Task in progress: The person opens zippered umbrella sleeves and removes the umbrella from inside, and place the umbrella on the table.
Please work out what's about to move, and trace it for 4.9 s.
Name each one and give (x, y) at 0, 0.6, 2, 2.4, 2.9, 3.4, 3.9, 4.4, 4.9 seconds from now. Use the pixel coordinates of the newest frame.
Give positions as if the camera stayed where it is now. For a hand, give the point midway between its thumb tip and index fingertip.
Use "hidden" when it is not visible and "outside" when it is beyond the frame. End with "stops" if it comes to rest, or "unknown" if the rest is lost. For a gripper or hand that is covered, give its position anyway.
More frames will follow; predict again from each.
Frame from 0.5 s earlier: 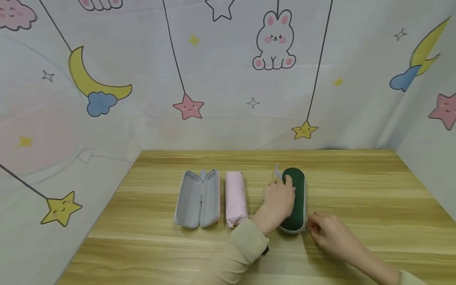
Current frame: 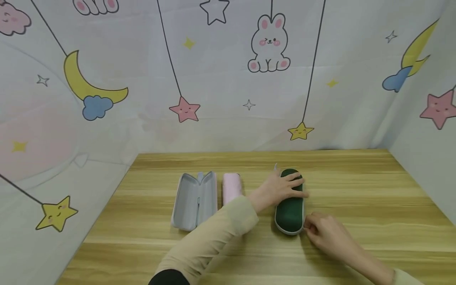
left hand: (290, 197) (291, 200) (289, 199) (289, 199) (290, 200) (291, 200) (277, 194) stops
right hand: (300, 228) (304, 229) (320, 232) (322, 231) (323, 230) (318, 229) (318, 228) (313, 226) (305, 224)

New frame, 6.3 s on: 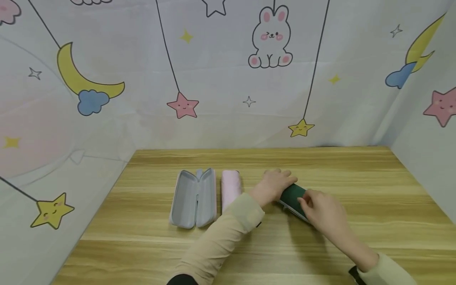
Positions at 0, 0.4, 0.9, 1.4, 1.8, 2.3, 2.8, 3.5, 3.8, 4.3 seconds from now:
dark green zippered umbrella case: (296, 199) (305, 198) (309, 201) (305, 202) (300, 203) (292, 205) (288, 206) stops
dark green folded umbrella: hidden hidden hidden hidden (304, 201) (304, 201) (304, 201) (299, 204) (300, 205) (314, 194)
left hand: (284, 188) (294, 185) (306, 192) (304, 200) (289, 200) (274, 205) (266, 213) stops
right hand: (296, 201) (310, 192) (310, 197) (311, 196) (304, 196) (297, 197) (294, 201) (293, 200) (293, 197) (306, 185)

